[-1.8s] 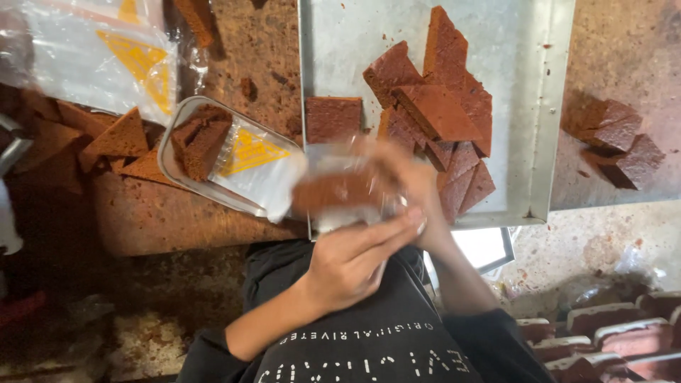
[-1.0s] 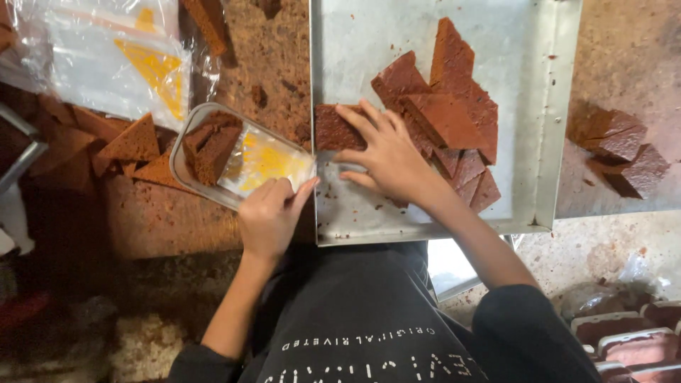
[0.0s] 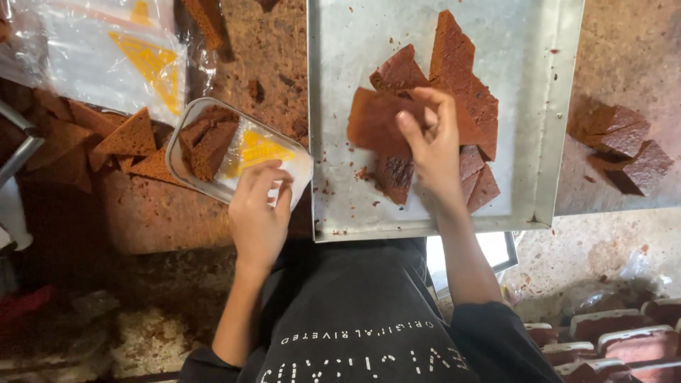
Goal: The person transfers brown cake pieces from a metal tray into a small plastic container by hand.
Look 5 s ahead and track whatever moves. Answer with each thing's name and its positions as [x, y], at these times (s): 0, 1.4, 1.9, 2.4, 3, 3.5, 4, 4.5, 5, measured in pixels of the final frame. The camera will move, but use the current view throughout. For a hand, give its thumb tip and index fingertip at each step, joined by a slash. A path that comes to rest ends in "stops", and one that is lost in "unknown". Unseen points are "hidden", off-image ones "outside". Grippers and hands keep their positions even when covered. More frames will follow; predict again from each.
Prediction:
brown triangular cake piece: [381, 120] [362, 150] hidden hidden hidden hidden hidden hidden hidden
brown triangular cake piece: [335, 137] [335, 137] [335, 137] [336, 180] [330, 166] hidden hidden hidden hidden
brown triangular cake piece: [432, 116] [432, 116] [432, 116] [432, 116] [432, 116] [432, 116] [465, 114] [438, 115] [347, 177]
clear bag with yellow print: [266, 160] [357, 183] hidden hidden hidden hidden hidden hidden hidden
clear bag with yellow print: hidden [267, 170] [272, 165] [266, 162] [335, 166] hidden hidden hidden hidden
left hand: [284, 188]/[286, 186] [376, 248]/[394, 249] [314, 188]/[295, 197] [286, 190]/[289, 188] [351, 198]/[351, 178] [308, 189]/[297, 179] [293, 179]/[283, 195] [298, 184]/[272, 199] [275, 186]/[285, 190]
right hand: [394, 125]/[421, 94] [369, 183]/[393, 153] [368, 135]/[382, 90] [339, 193]/[345, 162] [346, 192]/[360, 167] [428, 99]/[479, 51] [474, 108]/[503, 104] [451, 128]/[466, 105] [355, 193]/[384, 165]

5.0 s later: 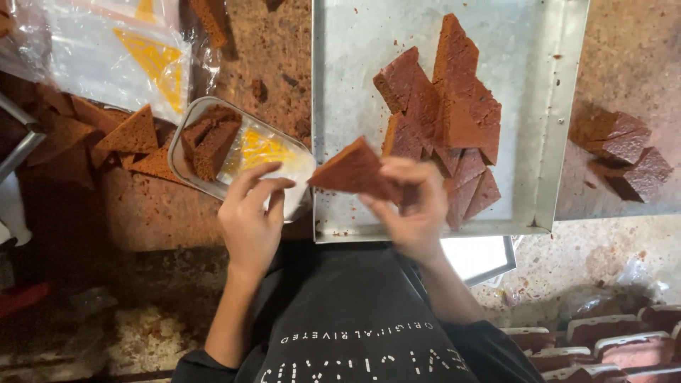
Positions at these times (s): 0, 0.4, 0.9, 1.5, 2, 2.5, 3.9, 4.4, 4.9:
brown triangular cake piece: [353, 172] [339, 186] [323, 170] hidden hidden hidden hidden hidden hidden
brown triangular cake piece: [464, 129] [464, 129] [464, 129] [463, 125] [464, 126] [317, 184] hidden hidden hidden
brown triangular cake piece: [399, 137] [399, 137] [399, 137] [399, 137] [399, 137] [399, 137] [394, 138] [381, 137] [343, 187]
clear bag with yellow print: [268, 156] [271, 158] [328, 169] hidden hidden hidden hidden hidden hidden
left hand: [278, 181]/[288, 185] [271, 182]/[276, 183] [338, 212]/[348, 196] [318, 182]/[287, 203] [302, 184]/[280, 199] [301, 190]/[308, 157] [296, 179]/[298, 179] [287, 185]/[303, 164] [320, 180]/[338, 142]
right hand: [359, 190]/[389, 162] [340, 214]/[365, 195] [337, 201]/[346, 175] [436, 136]/[448, 116] [467, 131]/[498, 116] [328, 209]/[327, 185] [381, 150]/[401, 124] [404, 162]/[418, 148] [349, 213]/[344, 204]

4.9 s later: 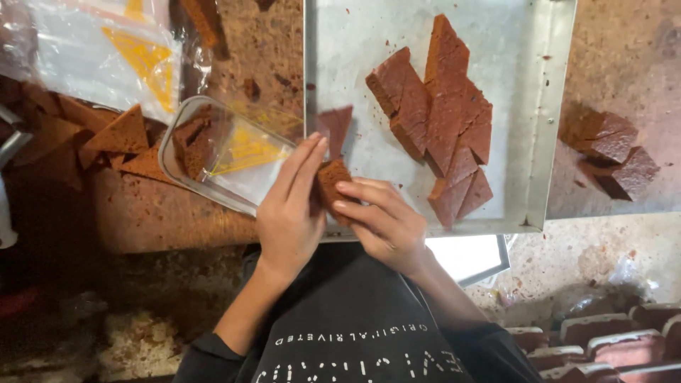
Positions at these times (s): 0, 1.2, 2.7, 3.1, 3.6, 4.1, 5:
brown triangular cake piece: [335, 127] [341, 155] [301, 182] [329, 197] hidden hidden hidden
brown triangular cake piece: [387, 77] [387, 77] [387, 77] [387, 77] [385, 70] [370, 134] [330, 145]
clear bag with yellow print: hidden [264, 160] [249, 154] [339, 211] hidden hidden hidden
clear bag with yellow print: hidden hidden hidden [256, 168] [256, 161] [259, 156] [336, 175]
left hand: [312, 180]/[330, 142] [304, 180]/[274, 202] [292, 185]/[295, 143] [348, 243]/[367, 224] [303, 194]/[296, 182] [274, 182]/[266, 187] [351, 230]/[363, 224]
right hand: [341, 213]/[337, 204] [324, 160]/[349, 139] [312, 206]/[307, 186] [357, 190]/[343, 166] [352, 91]/[374, 72] [358, 147]/[384, 120] [348, 166]/[358, 136]

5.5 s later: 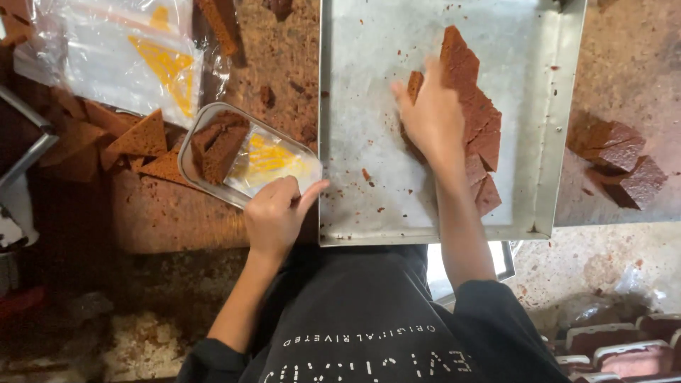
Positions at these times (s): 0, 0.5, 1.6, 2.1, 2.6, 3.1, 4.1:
brown triangular cake piece: [416, 91] [423, 110] [345, 175] hidden hidden hidden hidden
brown triangular cake piece: [417, 139] [417, 139] [417, 139] [417, 139] [428, 125] [319, 179] hidden
clear bag with yellow print: [275, 164] [275, 160] [321, 118] hidden hidden hidden hidden
left hand: [324, 188]/[291, 206] [290, 194]/[284, 189] [340, 169]/[358, 136] [328, 194]/[326, 182] [294, 189]/[285, 192] [304, 188]/[307, 146] [292, 186]/[285, 193]
right hand: [404, 83]/[441, 53] [422, 113]/[447, 104] [353, 189]/[348, 172] [428, 131]/[445, 127] [409, 143]/[433, 128] [321, 206]/[322, 177] [433, 56]/[461, 51]

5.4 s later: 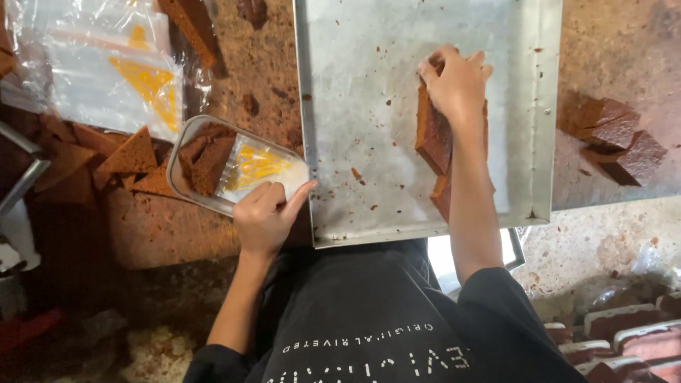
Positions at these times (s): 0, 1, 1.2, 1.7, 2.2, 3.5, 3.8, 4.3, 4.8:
brown triangular cake piece: [434, 96] [399, 138] [366, 168] [331, 196] [332, 195] hidden hidden hidden hidden
brown triangular cake piece: [432, 146] [384, 153] [395, 145] [395, 145] [395, 145] [364, 170] [311, 196] hidden hidden
clear bag with yellow print: [262, 170] [265, 176] [263, 171] [263, 167] [347, 216] hidden hidden hidden hidden
left hand: [307, 185]/[279, 212] [304, 210]/[292, 217] [280, 193]/[268, 208] [287, 200]/[305, 174] [358, 252]/[372, 230] [282, 198]/[284, 197] [304, 197]/[304, 166] [310, 204]/[311, 190] [308, 200]/[285, 215]
right hand: [422, 62]/[438, 59] [409, 147]/[404, 122] [368, 182]/[384, 146] [340, 218]/[350, 189] [364, 194]/[352, 154] [379, 179]/[387, 161] [319, 221]/[313, 195] [419, 141]/[423, 87] [409, 156]/[433, 147]

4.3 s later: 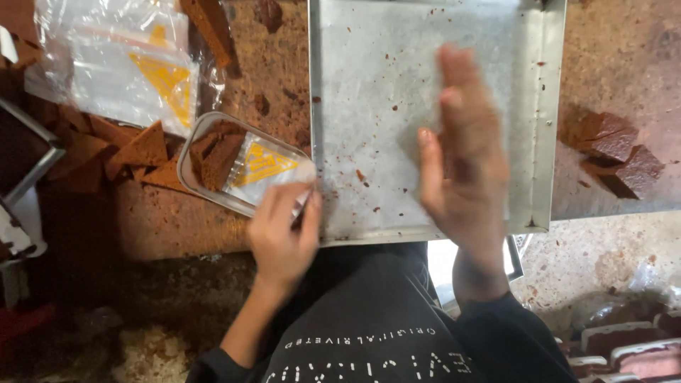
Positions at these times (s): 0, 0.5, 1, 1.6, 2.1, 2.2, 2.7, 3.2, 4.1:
brown triangular cake piece: [436, 152] [431, 154] [432, 150] [321, 186] [327, 190] [369, 206] hidden hidden hidden
brown triangular cake piece: [464, 109] [464, 109] [464, 109] [464, 109] [464, 109] [464, 109] [460, 104] [350, 153] [310, 204]
brown triangular cake piece: [478, 141] [478, 141] [478, 141] [478, 141] [478, 141] [478, 141] [438, 141] [403, 140] [402, 147]
clear bag with yellow print: [269, 168] [268, 175] [273, 174] [260, 170] [340, 213] [369, 225] hidden hidden hidden
left hand: [316, 203]/[317, 190] [313, 201]/[290, 214] [311, 196]/[285, 217] [301, 205]/[295, 167] [360, 258]/[377, 241] [343, 245]/[354, 230] [309, 193]/[279, 215] [282, 188]/[280, 208] [306, 207]/[309, 174]
right hand: [423, 143]/[430, 90] [411, 163]/[436, 154] [421, 170]/[443, 154] [320, 214]/[329, 184] [346, 201]/[340, 180] [378, 206]/[355, 183] [438, 122]/[469, 102] [355, 174]/[348, 151] [319, 220]/[308, 202]

